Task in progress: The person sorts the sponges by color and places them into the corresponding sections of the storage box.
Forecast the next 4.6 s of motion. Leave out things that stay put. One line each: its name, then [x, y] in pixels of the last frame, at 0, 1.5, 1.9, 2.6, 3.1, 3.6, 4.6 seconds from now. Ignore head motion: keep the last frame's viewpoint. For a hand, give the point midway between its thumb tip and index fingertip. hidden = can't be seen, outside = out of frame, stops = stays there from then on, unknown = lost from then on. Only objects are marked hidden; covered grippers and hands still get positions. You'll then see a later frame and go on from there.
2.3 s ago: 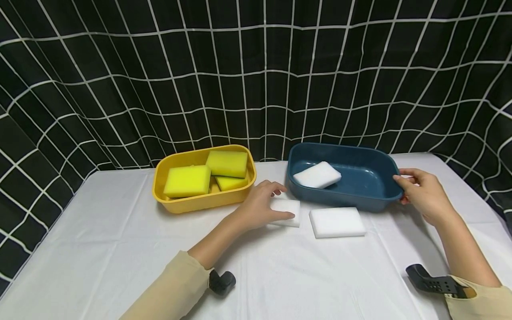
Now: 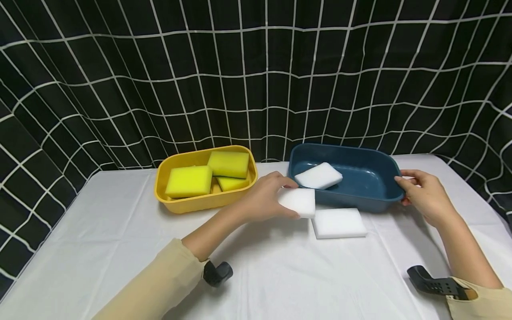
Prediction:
white rectangular sponge: [294, 202] [348, 180] [359, 176] [370, 169] [373, 177] [366, 188] [366, 188]
left hand: [306, 198] [345, 178] [354, 175] [363, 170] [365, 170] [359, 180] [345, 202]

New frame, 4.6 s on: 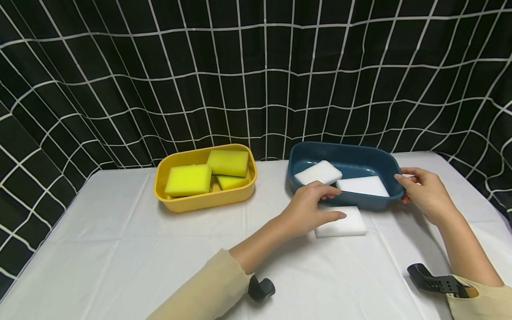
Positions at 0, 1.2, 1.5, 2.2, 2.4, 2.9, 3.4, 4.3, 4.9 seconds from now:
white rectangular sponge: [339, 222] [339, 222] [345, 223] [355, 209] [354, 201] [354, 180] [348, 166] [341, 177] [341, 178]
left hand: [345, 201] [336, 215] [341, 217] [346, 204] [346, 197] [347, 179] [342, 167] [336, 165] [326, 168]

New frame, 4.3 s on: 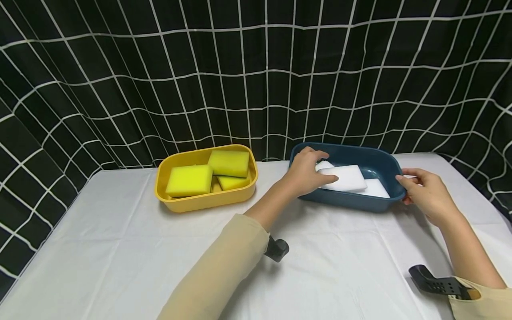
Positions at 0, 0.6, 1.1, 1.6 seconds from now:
left hand: [337, 166] [327, 169] [311, 170] unknown

